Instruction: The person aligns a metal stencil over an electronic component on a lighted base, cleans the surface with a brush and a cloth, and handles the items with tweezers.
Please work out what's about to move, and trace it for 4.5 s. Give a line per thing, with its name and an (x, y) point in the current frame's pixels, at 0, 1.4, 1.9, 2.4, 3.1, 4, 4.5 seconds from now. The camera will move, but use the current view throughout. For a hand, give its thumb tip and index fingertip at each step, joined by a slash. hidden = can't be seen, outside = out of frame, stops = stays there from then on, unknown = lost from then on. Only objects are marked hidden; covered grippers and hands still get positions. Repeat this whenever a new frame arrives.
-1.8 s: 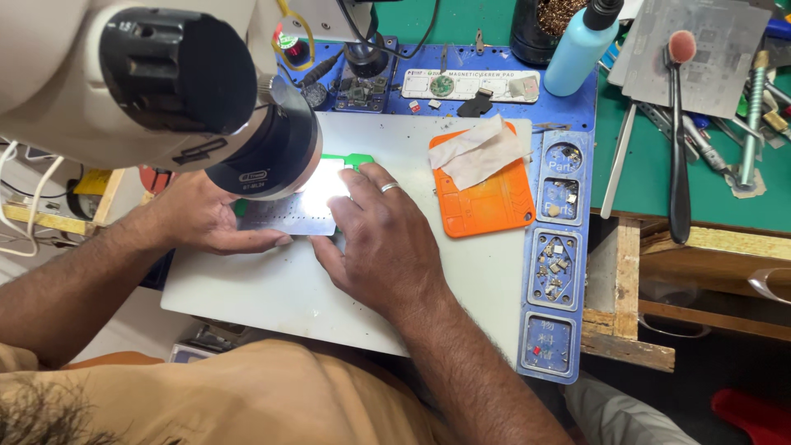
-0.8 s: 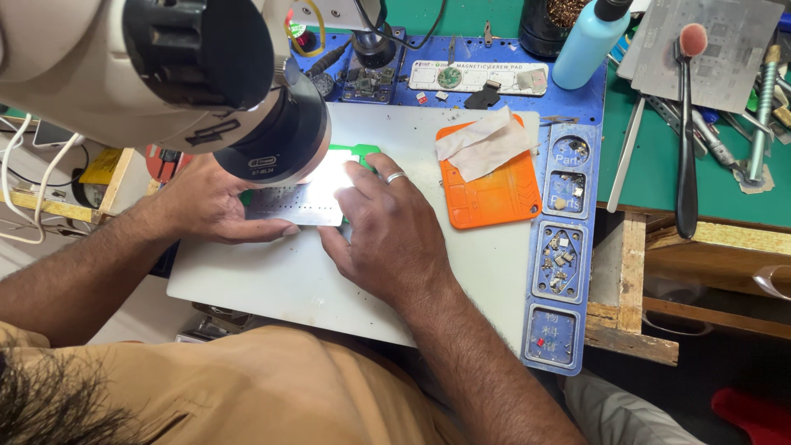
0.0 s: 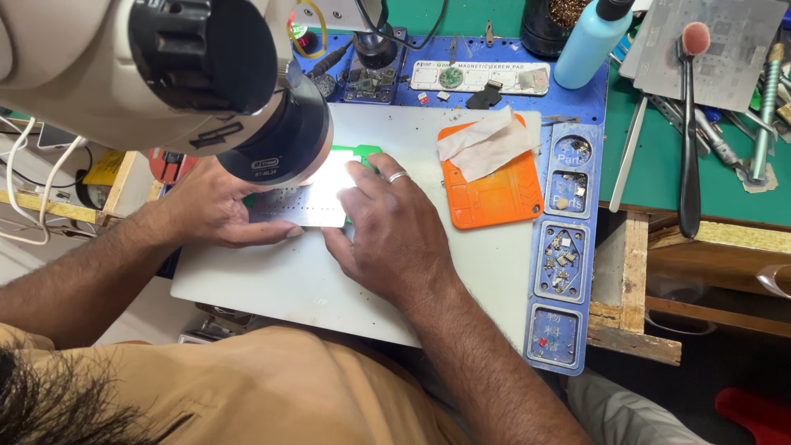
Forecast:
perforated metal stencil: (303, 199) (305, 204) (313, 198) (303, 191) (297, 194) (298, 192) (262, 200)
black-handled brush: (688, 130) (688, 130) (688, 130) (700, 101) (585, 15) (486, 158) (369, 299)
light blue squeeze bottle: (591, 44) (591, 44) (591, 44) (591, 44) (592, 21) (509, 140) (412, 262)
left hand: (291, 235)/(305, 175) (301, 238)/(318, 197) (305, 238)/(322, 198) (292, 209)/(306, 187) (295, 201)/(288, 144) (288, 190)/(286, 147) (245, 178)/(237, 174)
right hand: (329, 231)/(352, 207) (329, 230)/(351, 204) (347, 220)/(358, 178) (697, 144)/(721, 133) (556, 33)/(606, 2) (464, 142)/(519, 95) (373, 283)/(406, 217)

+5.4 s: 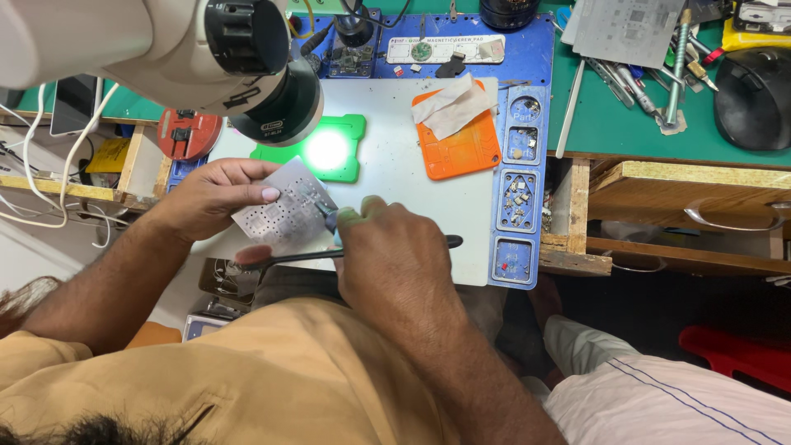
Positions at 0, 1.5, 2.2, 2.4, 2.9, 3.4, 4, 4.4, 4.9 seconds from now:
perforated metal stencil: (284, 208) (312, 239) (308, 242) (306, 242) (309, 248) (323, 242) (288, 236) (286, 238) (274, 242)
black-handled brush: (342, 253) (353, 255) (354, 233) (358, 228) (354, 210) (360, 207) (323, 235) (334, 221) (393, 204)
light blue squeeze bottle: (345, 230) (538, 27) stops
left hand: (269, 193)/(297, 177) (286, 229)/(301, 199) (281, 231)/(295, 198) (282, 232)/(296, 201) (282, 237)/(297, 211) (279, 271)/(282, 274) (279, 246)/(299, 244) (280, 249)/(297, 249) (268, 253)/(287, 253)
right hand: (347, 253)/(352, 233) (349, 274)/(333, 236) (364, 254)/(338, 226) (368, 250)/(347, 224) (334, 219)/(329, 176) (358, 231)/(350, 184) (343, 253)/(312, 222) (349, 244)/(324, 213) (366, 225)/(339, 204)

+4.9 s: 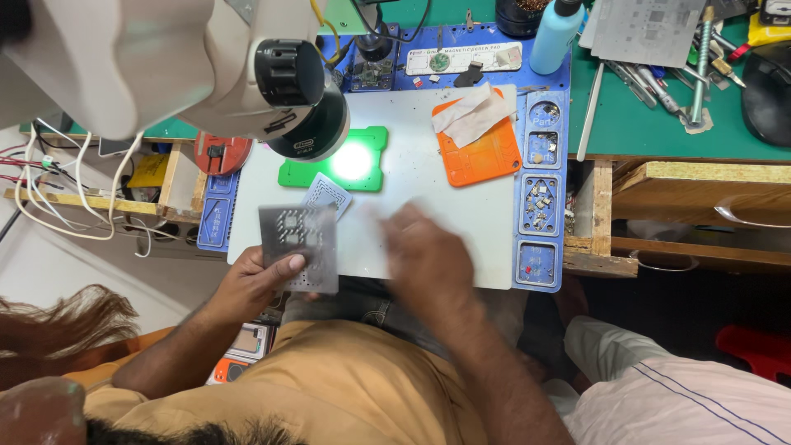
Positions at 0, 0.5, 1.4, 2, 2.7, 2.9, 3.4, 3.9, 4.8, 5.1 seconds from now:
perforated metal stencil: (299, 248) (326, 276) (353, 246) (354, 245) (356, 252) (357, 251) (351, 248) (336, 226) (328, 238) (325, 209)
black-handled brush: (414, 208) (468, 189) stops
small white patterned pad: (326, 195) (326, 195) (339, 157) (352, 151) (356, 155) (356, 157) (351, 155) (351, 158) (358, 151) (354, 150)
left hand: (294, 259)/(312, 259) (313, 296)/(325, 288) (322, 145)/(325, 126) (334, 139)/(333, 119) (344, 172)/(347, 133) (337, 175)/(351, 152) (335, 169)/(338, 141) (326, 200)/(324, 165) (322, 214)/(315, 186) (309, 203)/(295, 207)
right hand: (389, 230)/(363, 210) (356, 239)/(361, 217) (394, 236)/(390, 230) (394, 236)/(391, 231) (394, 244)/(393, 236) (396, 242)/(393, 234) (393, 240)/(390, 232) (367, 224)/(370, 215) (348, 214)/(351, 213) (355, 194)/(357, 191)

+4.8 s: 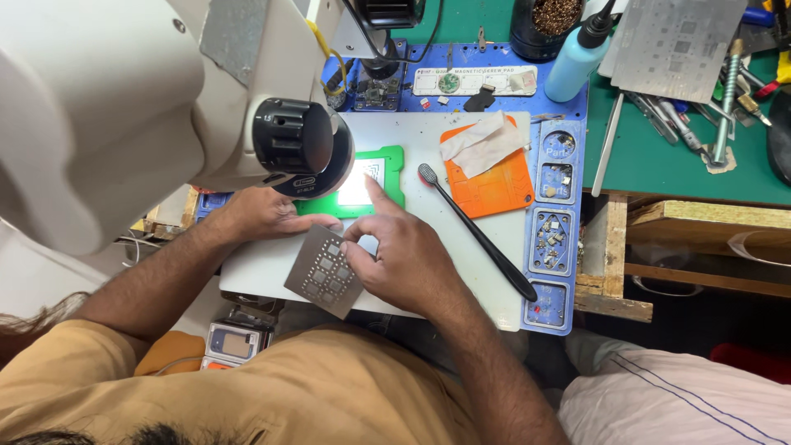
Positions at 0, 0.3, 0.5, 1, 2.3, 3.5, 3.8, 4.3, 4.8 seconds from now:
perforated metal stencil: (328, 271) (326, 243) (309, 238) (293, 222) (287, 225) (314, 212) (323, 206) stops
small white patterned pad: (361, 182) (358, 185) (358, 185) (358, 185) (345, 193) hidden hidden hidden hidden
left hand: (322, 231)/(314, 201) (308, 217)/(294, 220) (278, 190)/(289, 178) (293, 253)/(294, 193) (281, 259)/(280, 196) (299, 245)/(312, 231) (309, 237)/(318, 233) (309, 236)/(313, 234) (309, 234)/(305, 226)
right hand: (349, 247)/(353, 244) (357, 228)/(359, 223) (356, 226)/(359, 222) (345, 224)/(367, 180) (370, 191)/(374, 198) (351, 243)/(359, 158) (346, 243)/(358, 171) (348, 239)/(359, 174) (345, 240)/(361, 177)

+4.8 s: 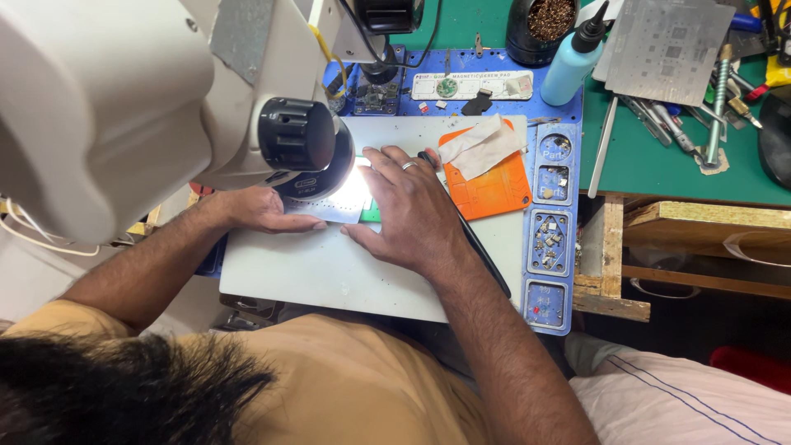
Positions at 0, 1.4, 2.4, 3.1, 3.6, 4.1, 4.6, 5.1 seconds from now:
left hand: (312, 228)/(309, 222) (316, 230)/(325, 223) (318, 220)/(332, 157) (309, 231)/(325, 226) (300, 230)/(319, 227) (301, 223)/(321, 215) (316, 230)/(328, 167) (318, 229)/(329, 162)

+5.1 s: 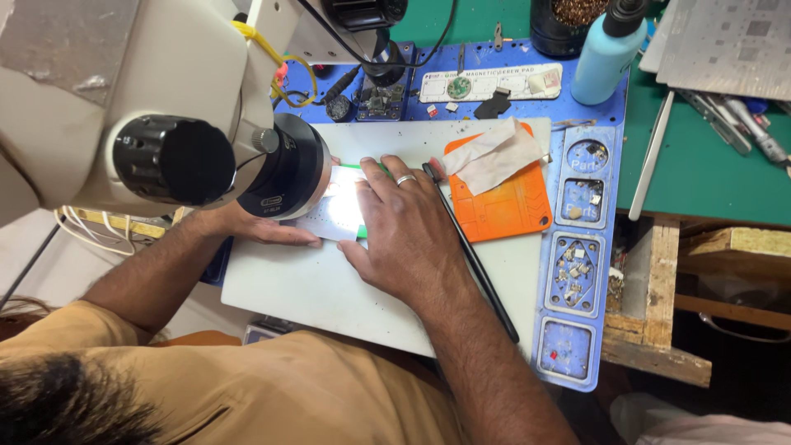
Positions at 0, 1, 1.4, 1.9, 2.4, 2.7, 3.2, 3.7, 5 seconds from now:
perforated metal stencil: (323, 210) (320, 208) (318, 293) (328, 282) (328, 280) (326, 271) (319, 218) (323, 211) (325, 208)
left hand: (308, 246)/(324, 174) (311, 246)/(318, 181) (304, 231)/(301, 158) (325, 225)/(323, 155) (340, 229)/(338, 159) (332, 227)/(329, 156) (312, 256)/(315, 192) (314, 249)/(326, 199) (314, 250)/(324, 192)
right hand: (343, 246)/(364, 187) (332, 229)/(363, 156) (342, 265)/(337, 238) (349, 265)/(345, 235) (349, 265)/(345, 235) (352, 254)/(352, 226) (355, 201)/(367, 172) (338, 246)/(363, 196) (340, 243)/(369, 199)

